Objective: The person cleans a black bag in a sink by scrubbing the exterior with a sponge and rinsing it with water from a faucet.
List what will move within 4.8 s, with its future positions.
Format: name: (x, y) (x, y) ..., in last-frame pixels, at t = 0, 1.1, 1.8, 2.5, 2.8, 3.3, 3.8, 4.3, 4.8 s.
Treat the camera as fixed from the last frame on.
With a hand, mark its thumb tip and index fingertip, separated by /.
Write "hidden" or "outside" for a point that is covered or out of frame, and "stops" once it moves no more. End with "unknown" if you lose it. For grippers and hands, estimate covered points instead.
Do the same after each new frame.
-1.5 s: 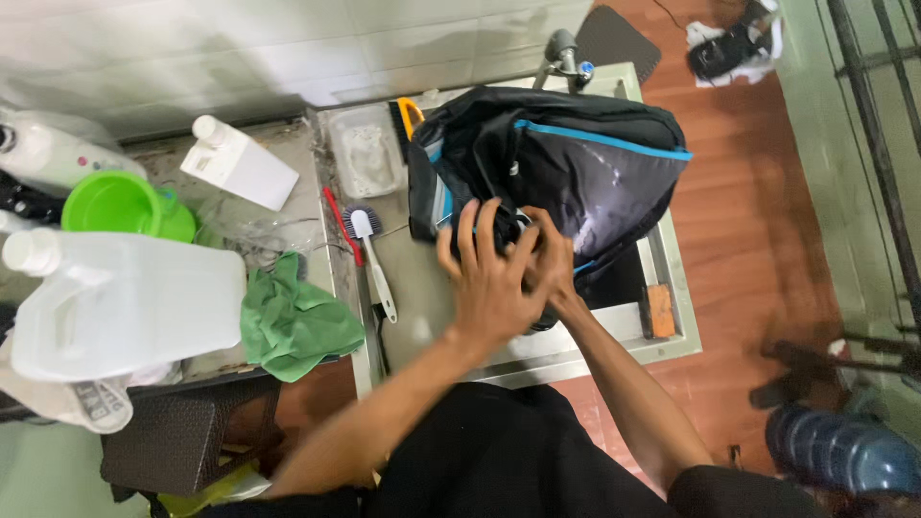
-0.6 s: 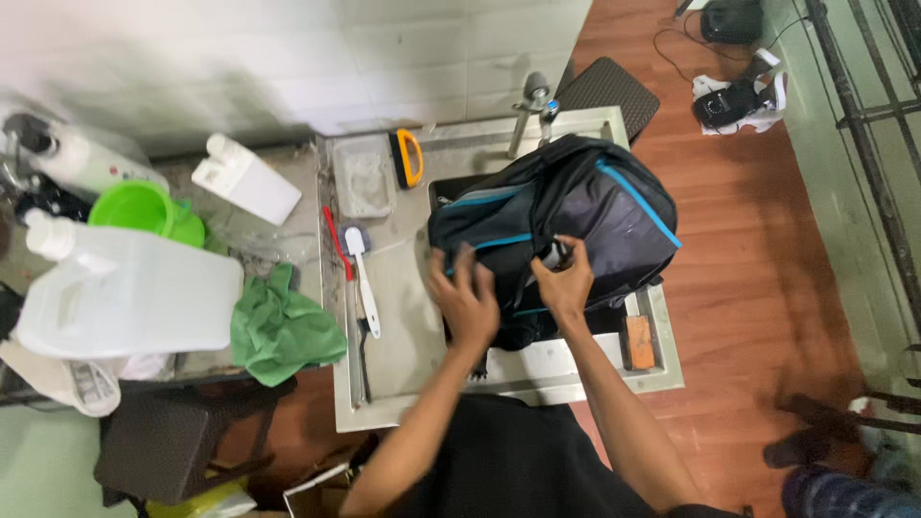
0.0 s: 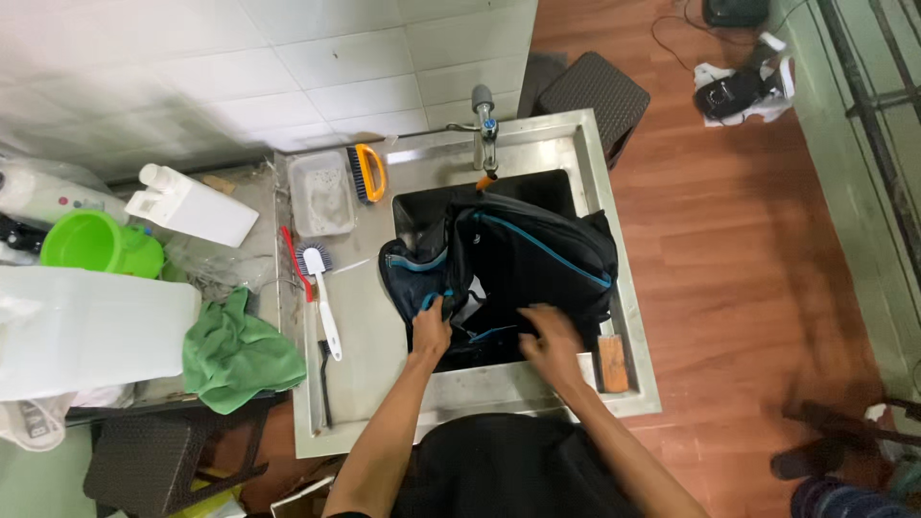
black backpack with blue zippers: (497, 276) (508, 257) (508, 257) (508, 257) (508, 257) (503, 254) (490, 258) (482, 262) (485, 273)
small wooden scrub brush: (612, 363) (507, 257) (345, 203) (311, 184) (417, 197) (488, 289) (459, 281) (440, 298) (450, 305)
left hand: (446, 313)/(443, 297) (481, 136)/(471, 108) (370, 302)/(369, 289) (393, 373)/(400, 368) (415, 334)/(420, 319) (445, 297)/(410, 321) (416, 304)/(424, 299) (413, 330)/(431, 320) (419, 333)/(437, 324)
right hand: (523, 331)/(520, 306) (512, 232)/(499, 233) (338, 197)/(346, 175) (311, 195)/(310, 167) (413, 193)/(428, 173) (487, 301)/(490, 271) (458, 285)/(457, 267) (456, 313)/(434, 304) (455, 311)/(440, 308)

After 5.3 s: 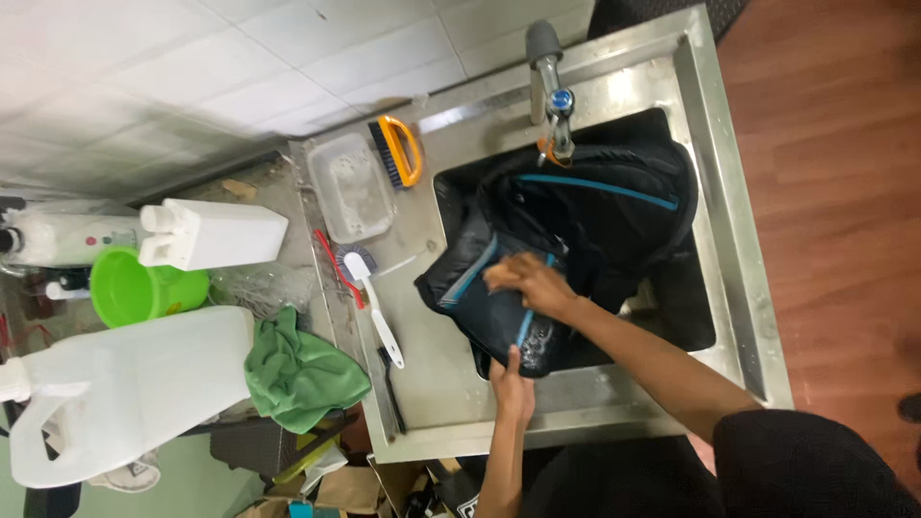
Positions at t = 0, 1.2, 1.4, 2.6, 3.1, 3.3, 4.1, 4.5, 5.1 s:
small wooden scrub brush: (501, 276) (514, 351) (497, 284) (452, 254) (438, 276) (447, 270) (402, 328) (410, 325) (449, 299)
left hand: (512, 336)/(500, 322) (438, 264)/(437, 274) (436, 273)/(440, 274) (433, 337)/(439, 311) (427, 332)/(439, 314) (425, 331)/(445, 329) (435, 334)/(442, 327) (439, 343)/(439, 332) (445, 343)/(441, 331)
right hand: (505, 306)/(482, 280) (513, 349)/(502, 348) (499, 299)/(484, 278) (473, 280)/(435, 259) (466, 284)/(424, 279) (460, 296)/(444, 273) (407, 317)/(400, 306) (423, 347)/(412, 336) (464, 313)/(439, 296)

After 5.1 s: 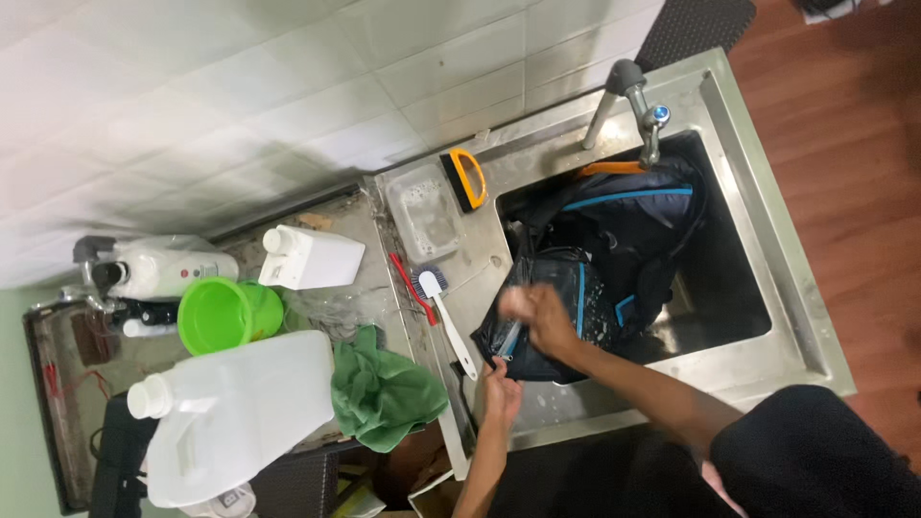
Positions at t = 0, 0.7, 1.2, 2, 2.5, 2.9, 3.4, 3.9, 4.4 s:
black backpack with blue zippers: (593, 270) (587, 261) (577, 257) (589, 253) stops
small wooden scrub brush: (514, 304) (531, 342) (627, 318) (692, 313) (628, 304) (647, 288) (672, 266) (679, 275) (671, 278)
orange rubber hose: (610, 168) (610, 168) (610, 168) (613, 199) (609, 255) (647, 253) (651, 233) (612, 235) (588, 258)
chrome faucet lever with blue cap: (656, 117) (656, 117) (656, 117) (656, 117) (656, 117) (656, 117) (673, 104) (631, 111) (631, 111)
left hand: (501, 352)/(495, 342) (497, 348)/(491, 336) (502, 330)/(467, 338) (616, 203)/(606, 222) (626, 272)/(623, 282) (675, 279)/(656, 267) (705, 141)/(671, 102) (640, 253)/(636, 254) (619, 261)/(612, 266)
right hand: (529, 315)/(504, 302) (552, 344)/(524, 336) (631, 335)/(616, 316) (700, 319)/(691, 302) (634, 292)/(627, 289) (646, 317)/(627, 283) (664, 277)/(671, 253) (670, 281)/(666, 255) (679, 273)/(663, 282)

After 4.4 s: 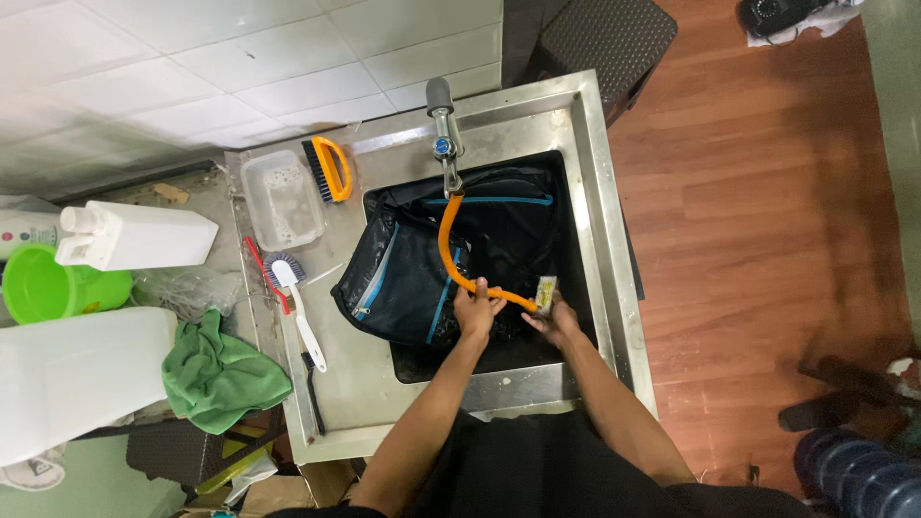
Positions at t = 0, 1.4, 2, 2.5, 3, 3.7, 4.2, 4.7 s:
small wooden scrub brush: (545, 295) (539, 305) (544, 299) (551, 316) (556, 311) (427, 281) (303, 201) (345, 247)
orange rubber hose: (455, 270) (448, 268) (451, 274) (464, 254) (460, 236) (455, 209) stops
left hand: (480, 278)/(479, 281) (470, 276)/(465, 274) (475, 295)/(476, 293) (492, 273)/(492, 271) (446, 201)/(435, 165) (375, 240)/(378, 227) unknown
right hand: (552, 292)/(539, 298) (549, 305)/(543, 298) (551, 299)/(548, 295) (548, 311)/(557, 311) (546, 329)/(566, 282) (414, 297)/(427, 258) (301, 209)/(302, 183) (334, 263)/(337, 224)

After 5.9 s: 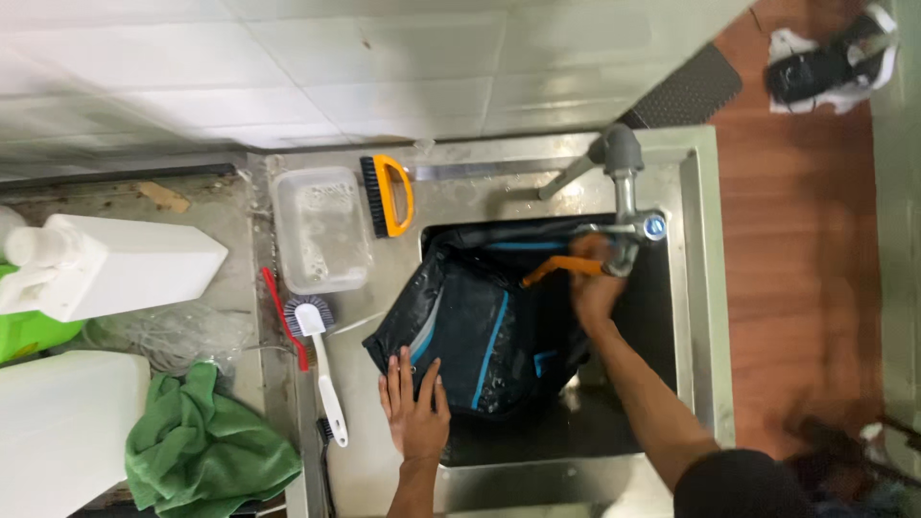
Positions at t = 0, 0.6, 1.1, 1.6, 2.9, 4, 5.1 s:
small wooden scrub brush: (586, 250) (555, 248) (603, 234) (579, 246) (562, 262) (559, 276) (496, 253)
right hand: (615, 263)/(602, 247) (574, 245)/(573, 248) (579, 237)/(603, 234) (567, 239)/(558, 250) (556, 262)/(562, 240) (552, 291)/(562, 283) (520, 275)/(486, 257)

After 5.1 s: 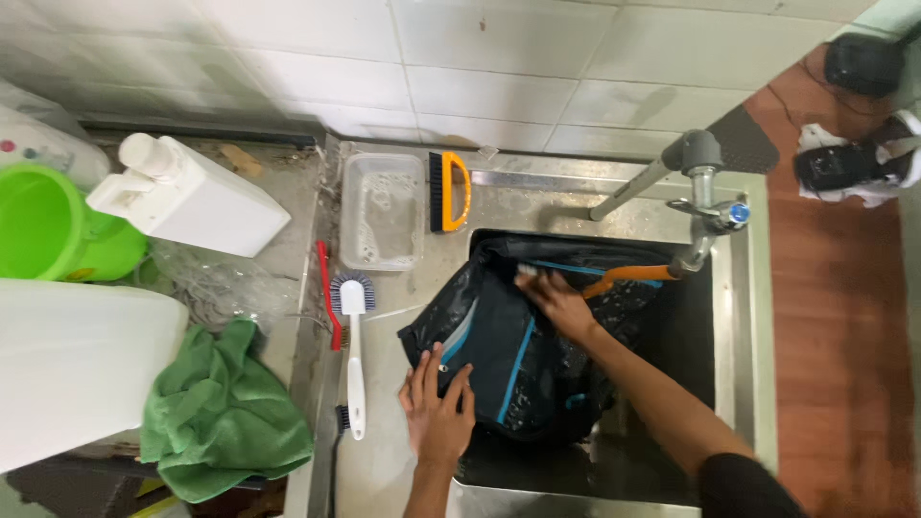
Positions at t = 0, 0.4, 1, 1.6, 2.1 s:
small wooden scrub brush: (532, 278) (552, 296) (557, 299) (602, 321) (599, 341)
left hand: (468, 380)/(474, 365) (465, 386)/(473, 372) (468, 387)/(474, 394) stops
right hand: (553, 304)/(522, 279) (563, 312)/(539, 291) (560, 324)/(555, 290) (601, 346)/(600, 320) (604, 372)/(600, 363)

